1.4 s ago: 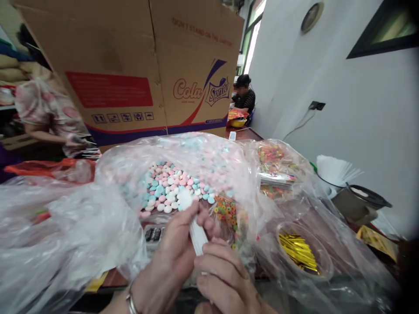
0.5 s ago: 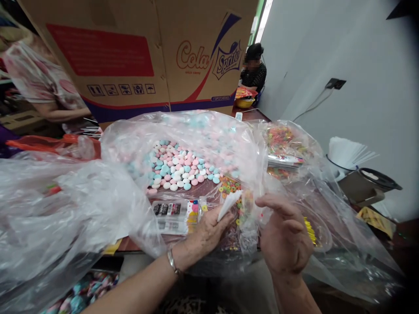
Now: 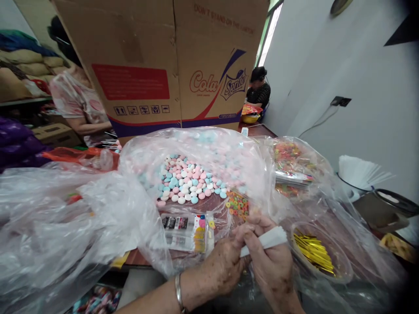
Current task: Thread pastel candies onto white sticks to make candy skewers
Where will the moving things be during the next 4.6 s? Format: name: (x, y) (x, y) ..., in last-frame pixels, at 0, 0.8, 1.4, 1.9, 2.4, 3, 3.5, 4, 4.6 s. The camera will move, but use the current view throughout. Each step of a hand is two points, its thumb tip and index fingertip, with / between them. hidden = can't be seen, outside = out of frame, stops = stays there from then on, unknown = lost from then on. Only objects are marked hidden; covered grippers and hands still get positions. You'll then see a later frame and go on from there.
bunch of white sticks: (263, 242) (187, 209) (192, 223) (166, 204) (174, 209) (175, 208) (177, 210) stops
left hand: (257, 253)/(267, 259) (204, 209)/(205, 218) (207, 240)/(199, 267) (187, 211)/(185, 217) (189, 220)/(189, 228) (190, 218)/(188, 231) (191, 219)/(189, 229) (191, 219)/(189, 229) (192, 221)/(189, 233)
right hand: (248, 226)/(248, 224) (190, 244)/(193, 214) (204, 225)/(202, 234) (234, 194)/(231, 199) (224, 195)/(223, 196) (224, 187)/(218, 185) unknown

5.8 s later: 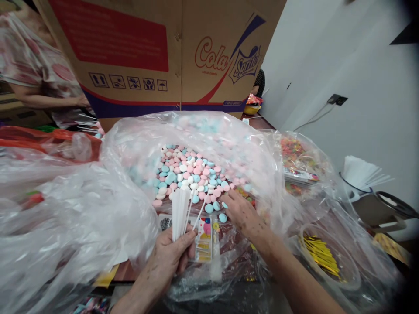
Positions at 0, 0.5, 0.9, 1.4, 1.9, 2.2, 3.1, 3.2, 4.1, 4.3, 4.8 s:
bunch of white sticks: (180, 215) (179, 215) (179, 215) (179, 216) (179, 216) (180, 216) (190, 219) (192, 220) stops
round blue candy: hidden (245, 202) (233, 207) (228, 209) (227, 211) (227, 212) (234, 200) (232, 197) (226, 195) (227, 195) (221, 198)
round white candy: hidden (227, 213) (227, 213) (227, 213) (227, 213) (226, 215) (232, 204) (230, 201) (224, 199) (226, 199) (219, 201)
left hand: (197, 229)/(192, 238) (196, 228)/(193, 238) (196, 228)/(193, 240) (195, 229)/(193, 241) (196, 229)/(193, 239) (196, 229)/(193, 242) (203, 235)/(197, 247) (204, 236)/(198, 249) (201, 235)/(197, 249) (201, 236)/(197, 249) (199, 234)/(198, 245)
right hand: (229, 206)/(220, 207) (239, 207)/(234, 197) (232, 208)/(229, 203) (233, 210)/(225, 208) (232, 212)/(224, 211) (234, 212)/(225, 211) (231, 202)/(228, 198) (232, 198)/(228, 194) (226, 197)/(223, 190) (227, 196)/(223, 189) (221, 202)/(217, 193)

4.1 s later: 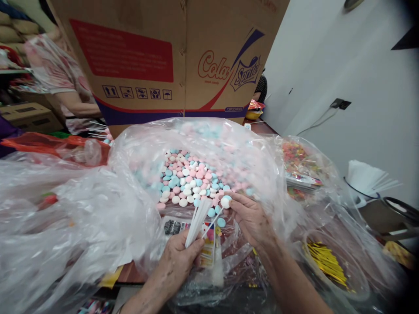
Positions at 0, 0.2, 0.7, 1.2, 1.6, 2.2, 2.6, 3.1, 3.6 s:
bunch of white sticks: (198, 222) (197, 223) (196, 222) (195, 222) (191, 223) (189, 222) (186, 223) (187, 223) (195, 222)
round blue candy: (228, 199) (229, 199) (223, 201) (215, 210) (203, 226) (204, 221) (202, 221) (203, 221) (208, 224)
round white candy: (226, 202) (227, 202) (221, 205) (213, 213) (203, 229) (202, 226) (200, 225) (201, 226) (205, 228)
round blue candy: hidden hidden hidden hidden hidden (226, 207) (212, 208) (211, 208) (224, 200)
left hand: (203, 238)/(200, 252) (204, 239)/(200, 253) (202, 238)/(200, 249) (201, 239)/(202, 245) (202, 237)/(200, 246) (198, 236)/(199, 240) (200, 236)/(198, 241) (201, 236)/(198, 239) (204, 237)/(205, 242)
right hand: (228, 201)/(225, 193) (229, 200)/(226, 193) (223, 205)/(220, 197) (220, 214)/(210, 203) (213, 225)/(201, 214) (227, 209)/(220, 208) (215, 212)/(210, 210) (212, 213)/(208, 209) (226, 197)/(225, 195)

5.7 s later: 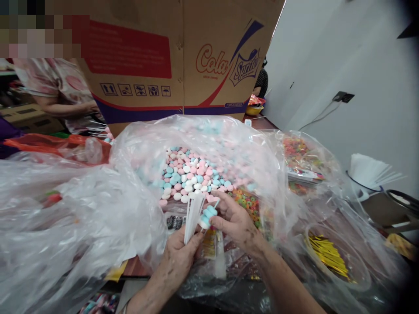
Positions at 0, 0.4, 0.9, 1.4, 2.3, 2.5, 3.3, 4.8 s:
bunch of white sticks: (192, 218) (199, 221) (200, 222) (200, 223) (192, 219) (191, 218) (191, 219) (200, 221)
round blue candy: (205, 220) (210, 226) (213, 227) (214, 226) (209, 222) (208, 222) (208, 222) (212, 224)
round white candy: (204, 224) (208, 229) (210, 230) (211, 230) (206, 226) (205, 225) (204, 226) (208, 227)
round blue candy: (211, 210) (219, 215) (225, 214) (233, 207) (219, 207) hidden hidden hidden
left hand: (201, 232)/(202, 238) (205, 236)/(205, 246) (208, 236)/(208, 246) (208, 238)/(203, 252) (205, 234)/(202, 245) (207, 234)/(202, 246) (204, 234)/(202, 245) (204, 236)/(206, 245)
right hand: (209, 220)/(208, 194) (216, 228)/(211, 211) (219, 223)/(219, 214) (232, 209)/(231, 203) (219, 208)/(216, 207) (231, 195)/(226, 197) (243, 205)/(237, 204) (229, 208)/(225, 203)

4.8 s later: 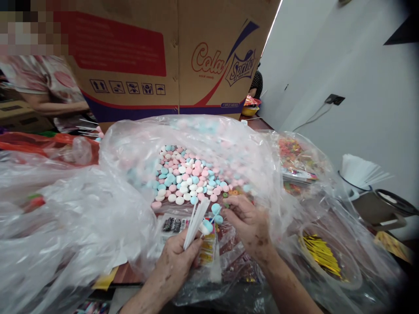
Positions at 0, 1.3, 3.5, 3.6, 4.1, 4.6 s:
bunch of white sticks: (196, 223) (187, 221) (181, 222) stops
round blue candy: (208, 226) (202, 222) stops
small green candy ring: (223, 206) (206, 216) stops
left hand: (200, 239)/(202, 247) (200, 236)/(198, 240) (199, 234)/(198, 243) (201, 233)/(198, 244) (201, 234)/(194, 254) (201, 235)/(197, 246)
right hand: (225, 209)/(221, 204) (235, 203)/(227, 201) (236, 213)/(228, 216) (236, 211)/(230, 216) (242, 204)/(236, 207) (241, 204)/(235, 209)

